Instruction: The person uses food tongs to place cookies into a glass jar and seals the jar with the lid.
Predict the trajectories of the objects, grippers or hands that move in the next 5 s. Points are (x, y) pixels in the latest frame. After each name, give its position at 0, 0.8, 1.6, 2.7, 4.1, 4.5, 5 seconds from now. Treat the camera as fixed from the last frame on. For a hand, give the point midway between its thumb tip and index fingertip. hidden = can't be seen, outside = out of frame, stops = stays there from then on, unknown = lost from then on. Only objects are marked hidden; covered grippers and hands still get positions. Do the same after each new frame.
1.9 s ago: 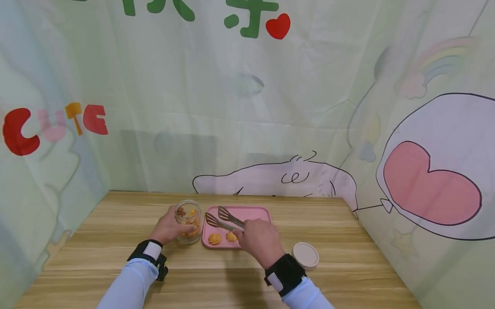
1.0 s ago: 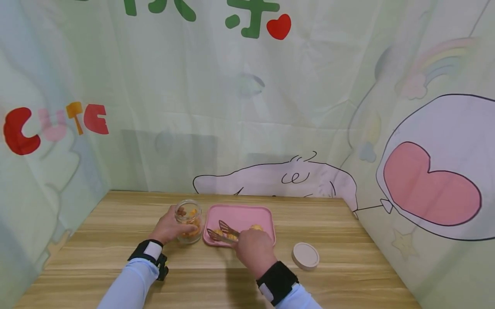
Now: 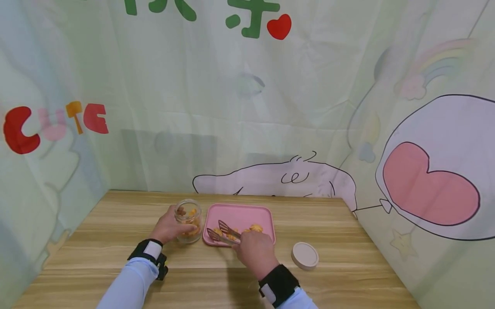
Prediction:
metal food tongs: (229, 235) (231, 234) (232, 229) (232, 220) (214, 202) (222, 204) (237, 216)
golden swirl cookie: (217, 233) (218, 231) (218, 221) (219, 215) hidden hidden hidden
right hand: (246, 247) (247, 245) (249, 242) (246, 232) (231, 212) (237, 214) (251, 230)

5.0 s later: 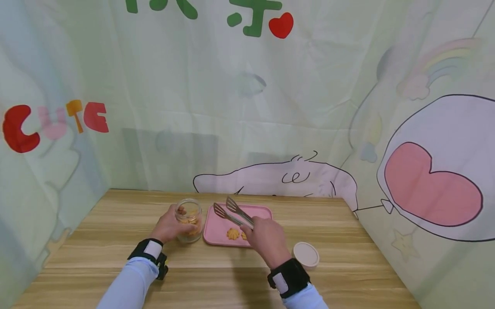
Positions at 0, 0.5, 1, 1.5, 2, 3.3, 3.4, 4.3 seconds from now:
metal food tongs: (237, 215) (246, 231) (245, 238) (243, 238) (242, 237) (243, 226) (243, 225) (225, 207)
golden swirl cookie: (233, 233) (233, 233) (233, 233) (232, 233) (231, 231) (231, 218) (231, 216) (210, 198)
right hand: (252, 229) (261, 244) (260, 249) (258, 250) (256, 249) (258, 238) (258, 236) (243, 219)

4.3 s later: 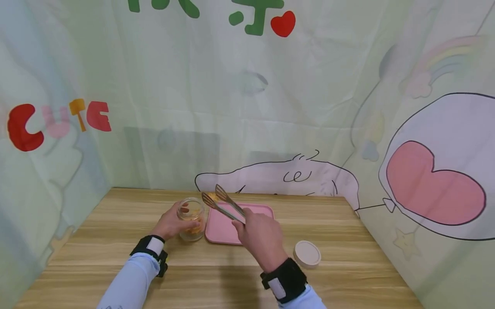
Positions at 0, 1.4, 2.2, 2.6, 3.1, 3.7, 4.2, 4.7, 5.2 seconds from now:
metal food tongs: (227, 205) (223, 202) (250, 210) (257, 223) (261, 239) (256, 238) (255, 237) stops
right hand: (245, 218) (239, 213) (264, 225) (270, 238) (276, 253) (270, 252) (269, 252) (268, 250) (268, 247)

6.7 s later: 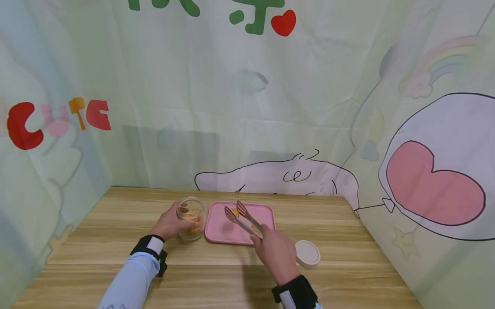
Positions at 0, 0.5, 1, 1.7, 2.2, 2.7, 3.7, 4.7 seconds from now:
metal food tongs: (247, 222) (237, 210) (220, 201) (214, 203) (235, 202) (255, 205) (269, 234) (265, 232)
golden swirl cookie: (235, 212) (223, 201) (204, 193) hidden hidden hidden hidden hidden
right hand: (261, 234) (252, 223) (237, 213) (231, 214) (250, 214) (268, 216) (283, 249) (278, 246)

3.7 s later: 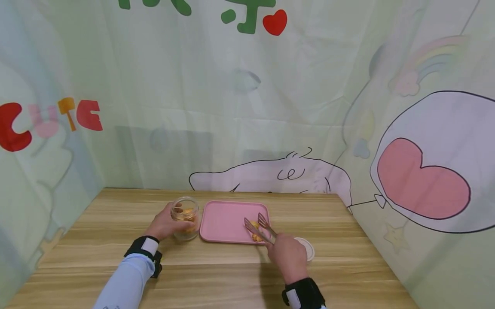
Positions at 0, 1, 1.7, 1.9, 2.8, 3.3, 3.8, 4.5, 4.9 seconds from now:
metal food tongs: (264, 232) (260, 231) (257, 229) (256, 230) (254, 227) (252, 221) (242, 210) (214, 199) (202, 203)
golden swirl cookie: (254, 225) (250, 223) (247, 222) (246, 222) (244, 218) (240, 212) (229, 199) (199, 190) (186, 193)
right hand: (278, 247) (273, 243) (271, 242) (271, 242) (269, 240) (265, 234) (257, 223) (231, 212) (218, 212)

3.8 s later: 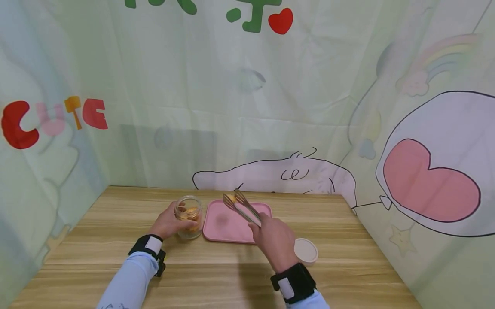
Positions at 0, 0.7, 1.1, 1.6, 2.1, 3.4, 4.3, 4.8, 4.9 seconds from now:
metal food tongs: (245, 210) (218, 199) (206, 202) (210, 200) (223, 202) (269, 229) (266, 235) stops
golden swirl cookie: (233, 199) (203, 189) (190, 192) (187, 207) stops
golden swirl cookie: (261, 236) (261, 236) (261, 236) (261, 236) (261, 236) (261, 236) (257, 228) stops
right hand: (260, 224) (235, 212) (222, 212) (227, 211) (238, 212) (282, 244) (280, 251) stops

